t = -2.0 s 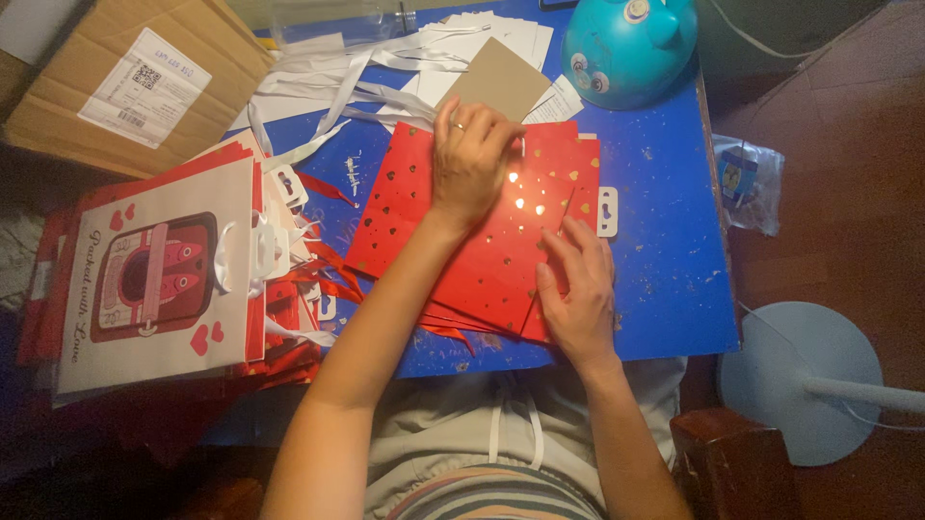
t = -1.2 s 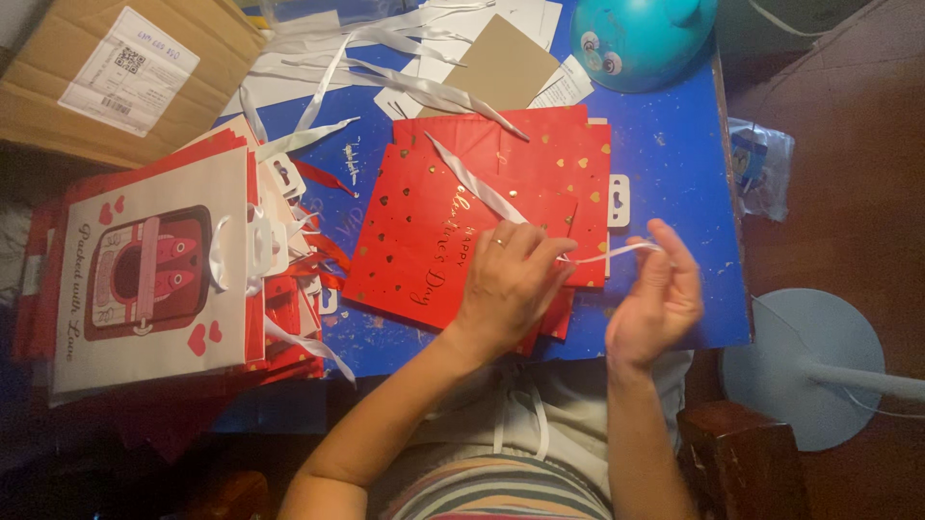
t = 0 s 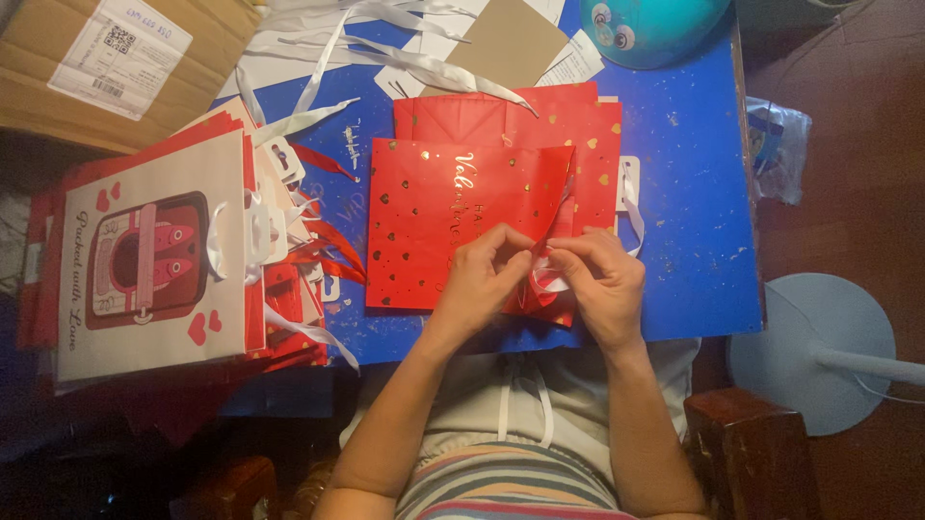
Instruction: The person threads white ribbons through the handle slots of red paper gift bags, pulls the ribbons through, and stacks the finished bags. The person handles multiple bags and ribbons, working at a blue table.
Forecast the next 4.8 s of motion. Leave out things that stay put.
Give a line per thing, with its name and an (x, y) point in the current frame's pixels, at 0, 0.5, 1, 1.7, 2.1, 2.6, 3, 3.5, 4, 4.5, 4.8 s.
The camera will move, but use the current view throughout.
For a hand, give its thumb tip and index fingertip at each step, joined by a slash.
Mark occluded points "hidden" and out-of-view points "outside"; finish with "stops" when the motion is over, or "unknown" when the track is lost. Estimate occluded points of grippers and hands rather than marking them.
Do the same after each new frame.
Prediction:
white satin ribbon: (633, 243) (633, 242) (635, 248) (635, 253) (521, 251) (510, 250) (515, 253) (512, 246) (493, 284) (513, 283) (508, 247)
left hand: (526, 252)/(530, 251) (528, 255)/(531, 245) (520, 254)/(523, 251) (522, 251)/(525, 247) (502, 234)/(503, 243) (524, 258)/(528, 249) (512, 247)/(509, 231) (504, 236)/(503, 239) (509, 242)/(508, 243) (526, 254)/(519, 252) (517, 244)/(507, 220)
right hand: (555, 255)/(554, 244) (546, 264)/(549, 255) (552, 268)/(555, 255) (550, 274)/(555, 258) (556, 267)/(555, 248) (556, 268)/(554, 252) (556, 262)/(551, 250) stops

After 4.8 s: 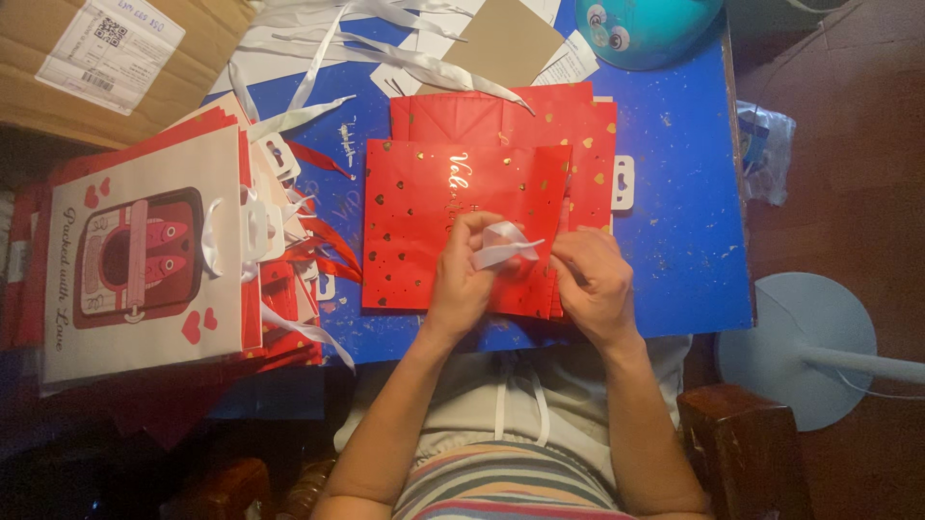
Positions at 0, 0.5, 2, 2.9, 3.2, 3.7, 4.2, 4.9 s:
white satin ribbon: (503, 246) (486, 248) (470, 275) (449, 270) (448, 287) (471, 305) (469, 308) (479, 309)
left hand: (512, 243)/(502, 219) (488, 234)/(490, 231) (398, 212)/(445, 175) (405, 178)/(443, 143) (457, 167)/(472, 141) (518, 213)/(526, 198) (521, 203)/(529, 197) (526, 195)/(532, 190)
right hand: (552, 257)/(551, 247) (551, 257)/(550, 251) (558, 261)/(538, 255) (529, 281)/(530, 274) (539, 259)/(541, 246) (545, 247)/(552, 216) (539, 254)/(545, 217) (541, 252)/(544, 216)

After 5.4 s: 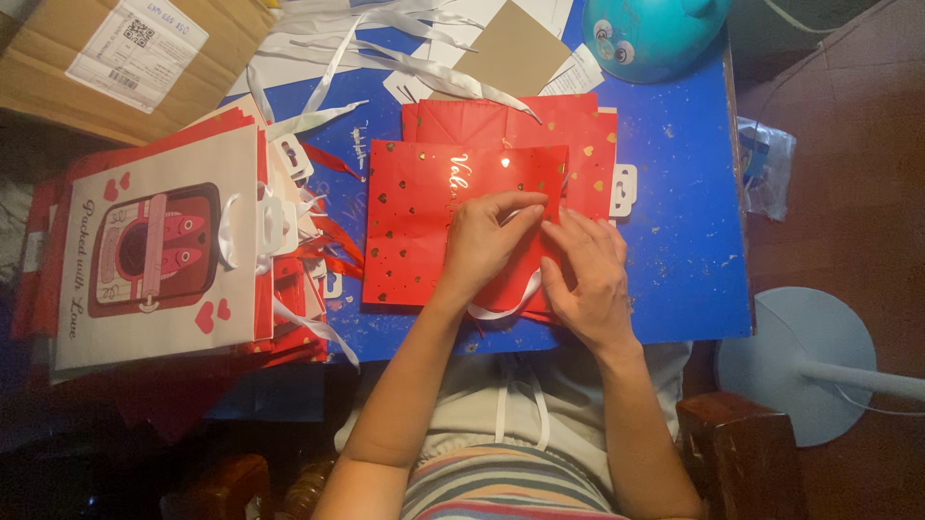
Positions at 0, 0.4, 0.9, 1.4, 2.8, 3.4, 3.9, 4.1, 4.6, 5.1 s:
white satin ribbon: (484, 313) (483, 315) (488, 319) (495, 312) (524, 230) (558, 216) (528, 223) (546, 217) (551, 213) (535, 222)
left hand: (536, 208)/(541, 196) (536, 212)/(541, 204) (538, 211)/(534, 211) (535, 211)/(535, 199) (536, 211)/(530, 196) (555, 228)/(538, 212) (547, 226)/(535, 212) stops
right hand: (544, 261)/(548, 222) (574, 224)/(566, 203) (557, 226)/(555, 211) (562, 213)/(567, 206) (605, 198)/(611, 198) (602, 209)/(608, 203) (551, 223)/(559, 217) (588, 207)/(595, 205) (574, 211)/(588, 201) (567, 214)/(576, 214)

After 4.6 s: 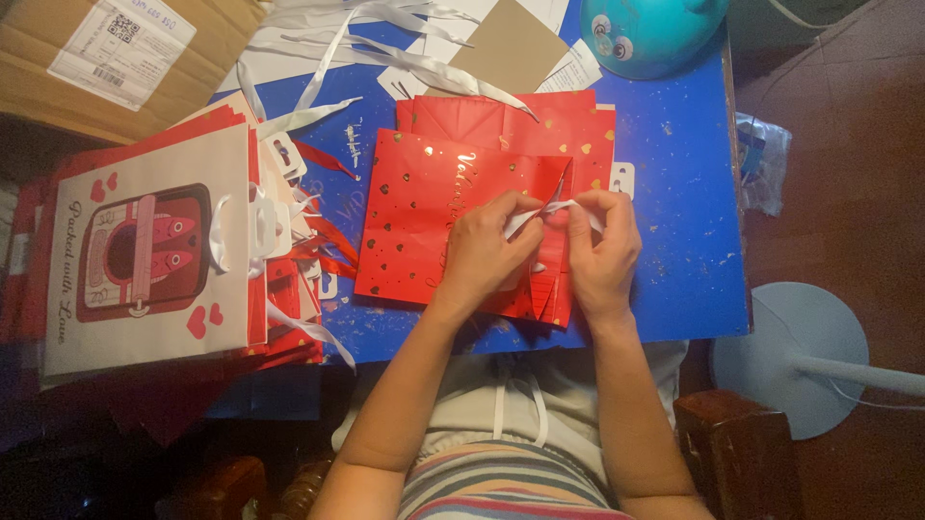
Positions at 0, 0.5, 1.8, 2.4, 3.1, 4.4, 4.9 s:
red Valentine's gift bag with gold hearts: (462, 225) (463, 225) (463, 224) (465, 224) (477, 246) (413, 280) (435, 256)
white satin ribbon: (546, 211) (531, 219) (524, 228) (574, 205) (552, 229) (495, 240) (498, 213)
left hand: (538, 222)/(535, 205) (539, 221)/(536, 208) (547, 224)/(535, 207) (543, 225)/(538, 210) (558, 238)/(560, 198) (506, 275)/(488, 246) (528, 260)/(505, 221)
right hand: (570, 209)/(584, 198) (563, 211)/(572, 211) (550, 222)/(558, 212) (575, 211)/(579, 207) (598, 236)/(592, 185) (585, 258)/(563, 229) (574, 295)/(586, 201)

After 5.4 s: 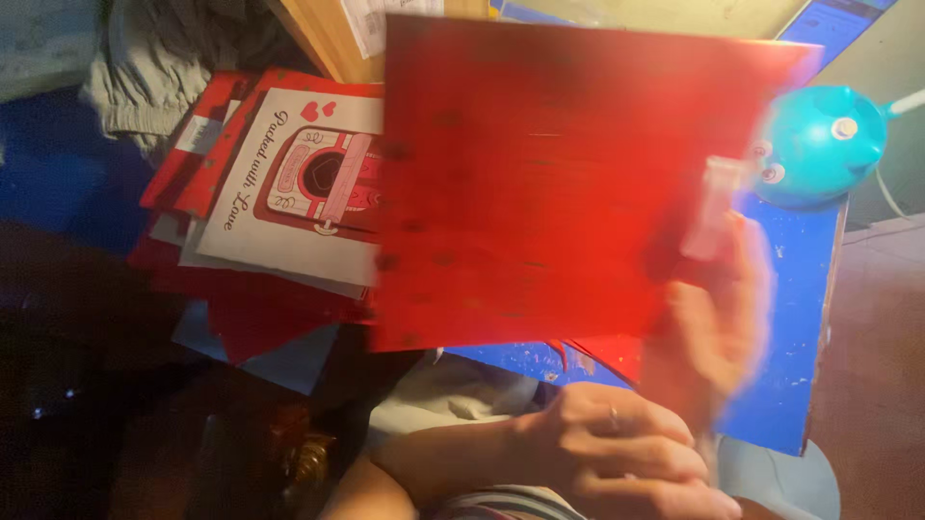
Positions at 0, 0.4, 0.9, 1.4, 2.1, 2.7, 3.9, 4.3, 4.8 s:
red Valentine's gift bag with gold hearts: (556, 188) (373, 183) stops
white satin ribbon: (715, 209) (449, 176) stops
red gift bag with barcode sticker: (607, 357) (607, 357) (607, 357) (623, 256) (571, 280) (556, 281) stops
white satin ribbon: (619, 147) (619, 147) (619, 147) (633, 162) (829, 345) (769, 375) (757, 379) (756, 378) (733, 373)
left hand: (690, 481)/(727, 498) (631, 386)/(645, 391) (575, 304)/(586, 291) (617, 356)/(616, 295) (628, 367)/(616, 294) (617, 365)/(610, 304) (607, 360)/(596, 346) (599, 346)/(603, 335) (589, 333)/(583, 304)
right hand: (675, 296)/(736, 230) (502, 283)/(529, 208) (565, 216)/(573, 186) (691, 204)/(694, 204) (849, 439)/(870, 429) (652, 347)/(662, 347) (611, 352)/(618, 344) stops

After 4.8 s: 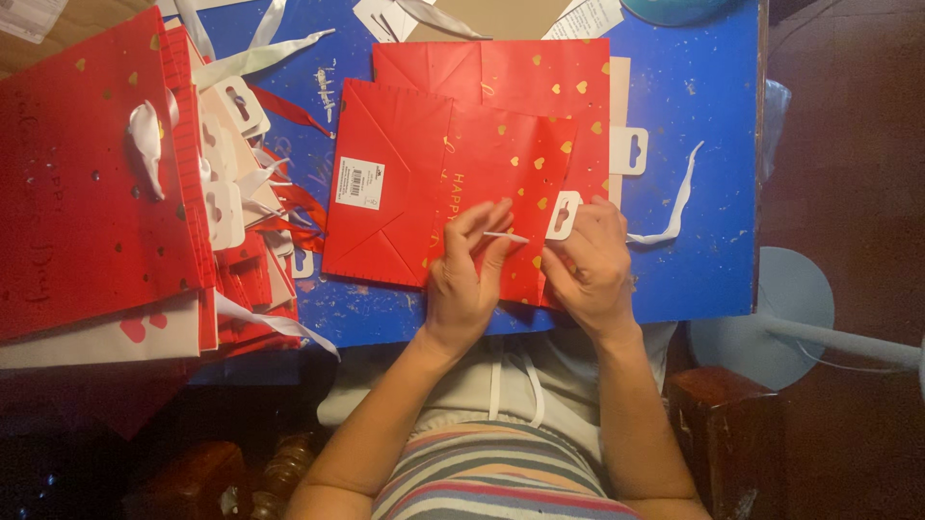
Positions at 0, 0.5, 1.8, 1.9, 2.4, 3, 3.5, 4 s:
white satin ribbon: (658, 235) (642, 235) (639, 229) (637, 229) (638, 228) (635, 228) (489, 211) (495, 189)
left hand: (504, 239)/(487, 208) (491, 228)/(476, 209) (522, 236)/(512, 205) (520, 235)/(512, 204) (519, 236)/(516, 208) (501, 232)/(500, 207) (514, 238)/(518, 214) (524, 240)/(528, 215)
right hand: (541, 251)/(542, 233) (541, 247)/(541, 231) (541, 235)/(545, 215) (545, 241)/(553, 216) (546, 244)/(542, 216) (542, 245)/(545, 219) (541, 241)/(545, 225) (542, 240)/(547, 226)

